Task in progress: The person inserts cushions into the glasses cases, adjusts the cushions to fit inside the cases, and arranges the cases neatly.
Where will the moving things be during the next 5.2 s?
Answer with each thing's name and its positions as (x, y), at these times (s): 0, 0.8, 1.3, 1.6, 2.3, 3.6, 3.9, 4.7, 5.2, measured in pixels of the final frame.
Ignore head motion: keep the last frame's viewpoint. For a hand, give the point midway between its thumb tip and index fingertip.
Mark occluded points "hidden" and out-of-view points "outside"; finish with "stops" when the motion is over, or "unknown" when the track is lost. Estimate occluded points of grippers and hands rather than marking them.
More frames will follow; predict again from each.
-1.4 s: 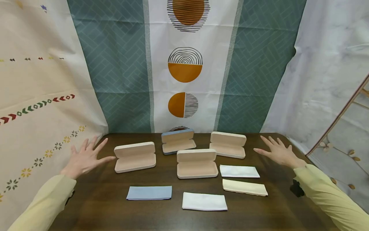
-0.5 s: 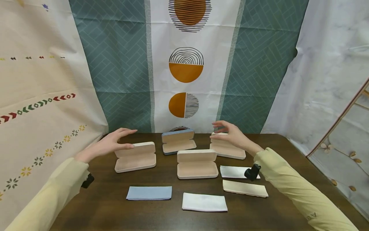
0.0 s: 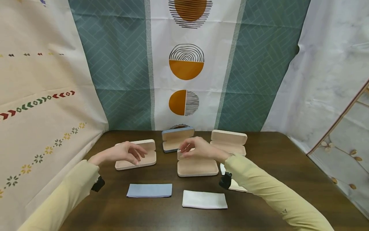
light blue folded cloth: (150, 191) (150, 191) (150, 190) (149, 189) (145, 168) (136, 158) stops
left hand: (141, 159) (135, 184) (135, 186) (134, 185) (127, 165) (119, 159) (119, 160) (115, 157) (115, 147)
right hand: (180, 154) (165, 184) (166, 187) (166, 186) (161, 163) (150, 156) (150, 156) (152, 150) (149, 142)

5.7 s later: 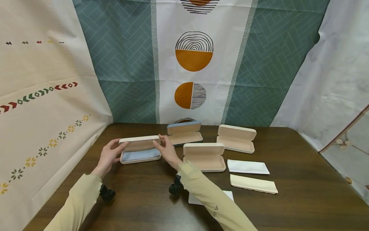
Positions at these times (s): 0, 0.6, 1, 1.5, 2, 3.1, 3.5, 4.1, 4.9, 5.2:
left hand: (122, 141) (122, 146) (122, 147) (122, 149) (122, 148) (121, 151) (122, 148) (118, 137) (157, 138) (174, 154)
right hand: (154, 139) (155, 141) (153, 143) (154, 146) (154, 147) (152, 151) (152, 149) (153, 143) (175, 143) (194, 154)

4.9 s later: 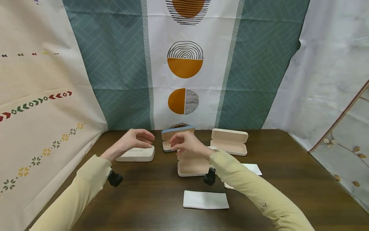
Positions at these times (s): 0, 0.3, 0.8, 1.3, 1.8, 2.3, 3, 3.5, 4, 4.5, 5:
white folded cloth: (206, 200) (206, 200) (206, 200) (206, 200) (208, 197) (207, 196) (207, 193) (204, 177) (200, 164) stops
left hand: (150, 143) (167, 158) (185, 179) (191, 189) (191, 194) (188, 192) (189, 191) (187, 176) (184, 163) (181, 162) (183, 165)
right hand: (169, 147) (187, 157) (207, 177) (218, 193) (220, 197) (220, 195) (220, 190) (216, 173) (213, 163) stops

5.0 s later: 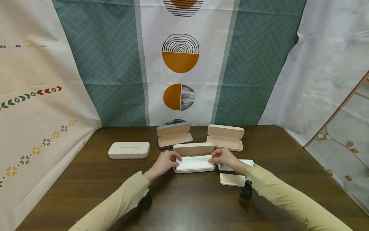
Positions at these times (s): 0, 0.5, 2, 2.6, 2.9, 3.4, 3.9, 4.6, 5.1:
left hand: (178, 163) (177, 163) (175, 147) (176, 149) (176, 150) (176, 153) (176, 154) (175, 158) (175, 158)
right hand: (208, 161) (207, 160) (210, 145) (209, 148) (210, 150) (211, 153) (210, 154) (209, 158) (210, 158)

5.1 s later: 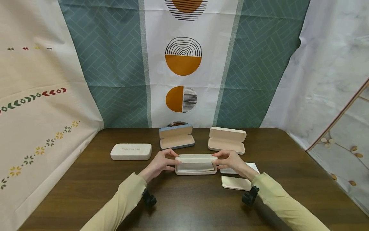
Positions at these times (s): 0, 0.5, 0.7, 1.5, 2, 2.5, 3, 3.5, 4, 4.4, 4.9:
cream glasses case: (196, 164) (197, 165) (196, 166) (177, 168) (157, 171) (135, 172) (121, 173) stops
left hand: (177, 160) (178, 168) (178, 167) (158, 167) (139, 170) (117, 171) (103, 171) (102, 172) (105, 155) (145, 146) (183, 146)
right hand: (212, 160) (211, 166) (211, 163) (193, 167) (175, 170) (153, 173) (139, 173) (139, 173) (155, 152) (186, 144) (227, 148)

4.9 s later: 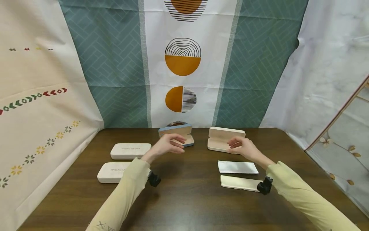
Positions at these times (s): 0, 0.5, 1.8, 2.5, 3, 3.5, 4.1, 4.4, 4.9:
white folded cloth: (238, 167) (238, 167) (238, 164) (218, 154) (192, 145) (179, 139) (172, 138) stops
left hand: (183, 145) (212, 158) (219, 164) (204, 150) (180, 141) (167, 140) (161, 141) stops
right hand: (226, 148) (244, 159) (247, 165) (232, 153) (211, 142) (195, 135) (188, 135) stops

